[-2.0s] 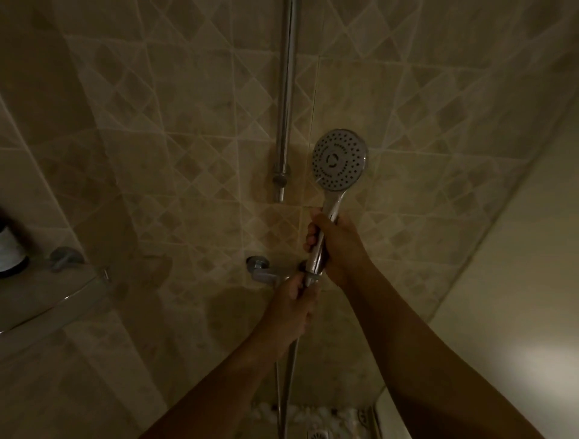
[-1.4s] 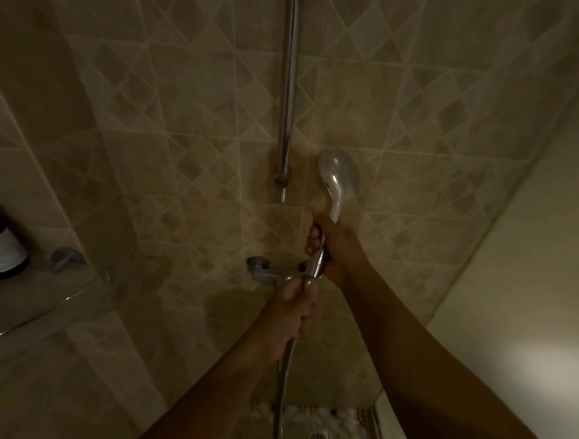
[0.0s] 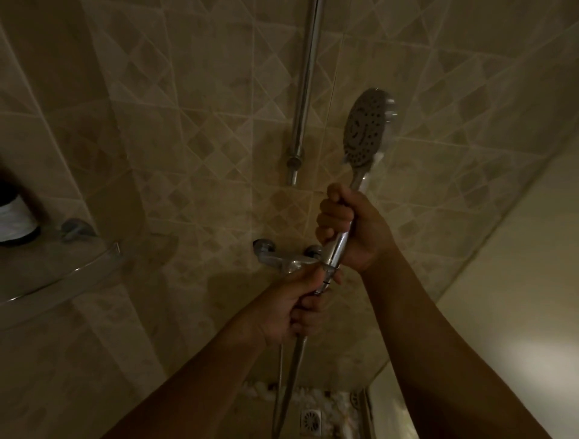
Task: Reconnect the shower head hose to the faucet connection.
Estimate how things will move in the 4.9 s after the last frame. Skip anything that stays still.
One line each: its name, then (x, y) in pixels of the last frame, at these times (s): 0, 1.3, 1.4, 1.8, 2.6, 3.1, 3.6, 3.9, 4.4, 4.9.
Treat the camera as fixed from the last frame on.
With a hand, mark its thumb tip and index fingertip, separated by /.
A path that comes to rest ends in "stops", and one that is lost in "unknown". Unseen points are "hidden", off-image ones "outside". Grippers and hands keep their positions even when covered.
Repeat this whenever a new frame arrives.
chrome handheld shower head: (362, 163) (348, 199) (353, 191) (346, 216) (348, 210) (361, 181) (336, 214) (364, 185) (348, 197) (333, 192)
flexible metal shower hose: (292, 376) (277, 389) (284, 383) (272, 391) (271, 390) (288, 394) (270, 393) (281, 390) (271, 393) (274, 386)
left hand: (325, 269)/(341, 280) (308, 284)/(320, 295) (311, 282)/(328, 297) (311, 287)/(316, 302) (310, 287)/(315, 302) (319, 282)/(338, 300) (306, 282)/(310, 298) (308, 279)/(329, 298) (311, 279)/(315, 296) (312, 275)/(320, 291)
right hand: (332, 188)/(330, 199) (322, 214)/(312, 220) (333, 204)/(306, 205) (313, 228)/(314, 238) (312, 221)/(306, 234) (339, 199)/(305, 197) (307, 228)/(304, 236) (334, 198)/(296, 193) (310, 218)/(304, 222) (303, 214)/(298, 218)

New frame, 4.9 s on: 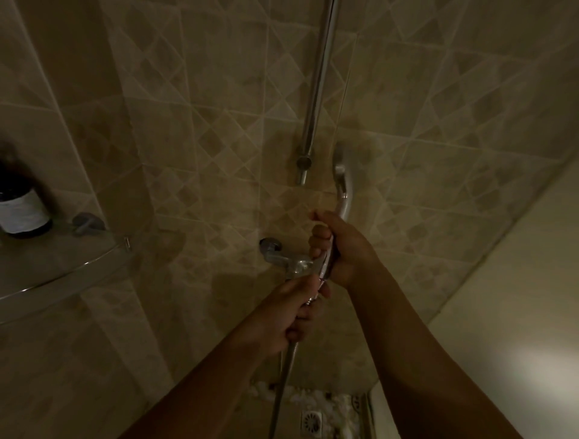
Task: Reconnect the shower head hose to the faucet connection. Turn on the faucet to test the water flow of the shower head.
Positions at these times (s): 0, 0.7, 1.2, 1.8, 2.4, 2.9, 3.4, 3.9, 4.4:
chrome handheld shower head: (344, 192) (372, 188) (379, 191) (359, 201) (368, 115) outside outside outside (450, 112)
flexible metal shower hose: (281, 385) (292, 387) (293, 382) (291, 384) (303, 314) (325, 231) (373, 152) (376, 225) (360, 310)
left hand: (321, 275)/(328, 291) (326, 272)/(340, 296) (337, 280)/(342, 301) (333, 288)/(328, 308) (344, 202)/(346, 214) (369, 143)/(378, 142) (404, 53)/(407, 56) (411, 135)/(412, 134) (393, 246)/(410, 252)
right hand: (313, 213)/(308, 217) (339, 203)/(313, 201) (345, 204)/(321, 208) (321, 224)/(328, 234) (328, 155)/(326, 163) (353, 96)/(353, 117) outside/(398, 7) (420, 27)/(403, 39) (448, 123)/(416, 128)

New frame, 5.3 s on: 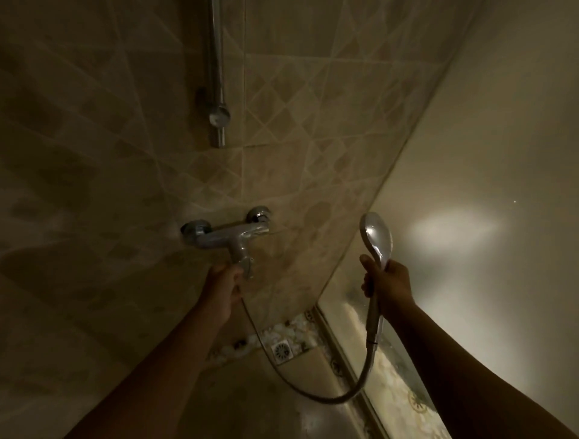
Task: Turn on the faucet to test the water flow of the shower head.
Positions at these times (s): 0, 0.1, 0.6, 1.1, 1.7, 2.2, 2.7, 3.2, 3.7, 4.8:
chrome handheld shower head: (380, 253) (383, 255) (385, 254) (381, 233) (384, 232) (406, 233) (405, 229) (406, 232) (402, 231) (388, 235)
left hand: (243, 269)/(247, 268) (248, 250)/(253, 255) (251, 233)/(240, 245) (251, 235)/(245, 241) (252, 241)/(252, 246) unknown
right hand: (363, 259)/(366, 268) (365, 260)/(369, 269) (370, 252)/(371, 262) (370, 239)/(381, 252) (374, 238)/(386, 252) (395, 236)/(402, 253) (392, 231)/(399, 247) (394, 234)/(399, 249) (390, 234)/(397, 249) (377, 239)/(383, 253)

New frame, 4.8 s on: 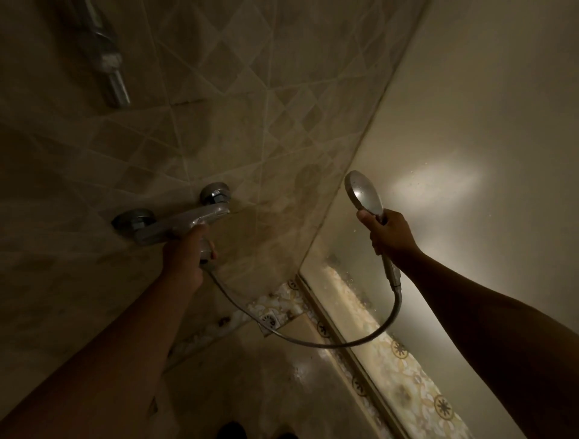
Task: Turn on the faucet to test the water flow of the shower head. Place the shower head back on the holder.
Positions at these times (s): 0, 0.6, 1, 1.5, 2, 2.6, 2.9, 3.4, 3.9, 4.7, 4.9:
chrome handheld shower head: (370, 205) (365, 198) (359, 165) (460, 34) hidden hidden hidden hidden hidden hidden hidden
flexible metal shower hose: (312, 345) (312, 345) (312, 345) (326, 297) (305, 243) (212, 28) outside hidden hidden hidden hidden
chrome faucet lever: (204, 249) (191, 240) (209, 249) (209, 249) (209, 249) hidden hidden hidden hidden hidden hidden
left hand: (206, 224)/(202, 231) (206, 234)/(199, 241) (255, 250)/(259, 244) (335, 251)/(339, 231) (288, 25)/outside unknown
right hand: (358, 212)/(366, 225) (343, 206)/(351, 220) (309, 175)/(323, 208) (317, 69)/(302, 119) outside unknown

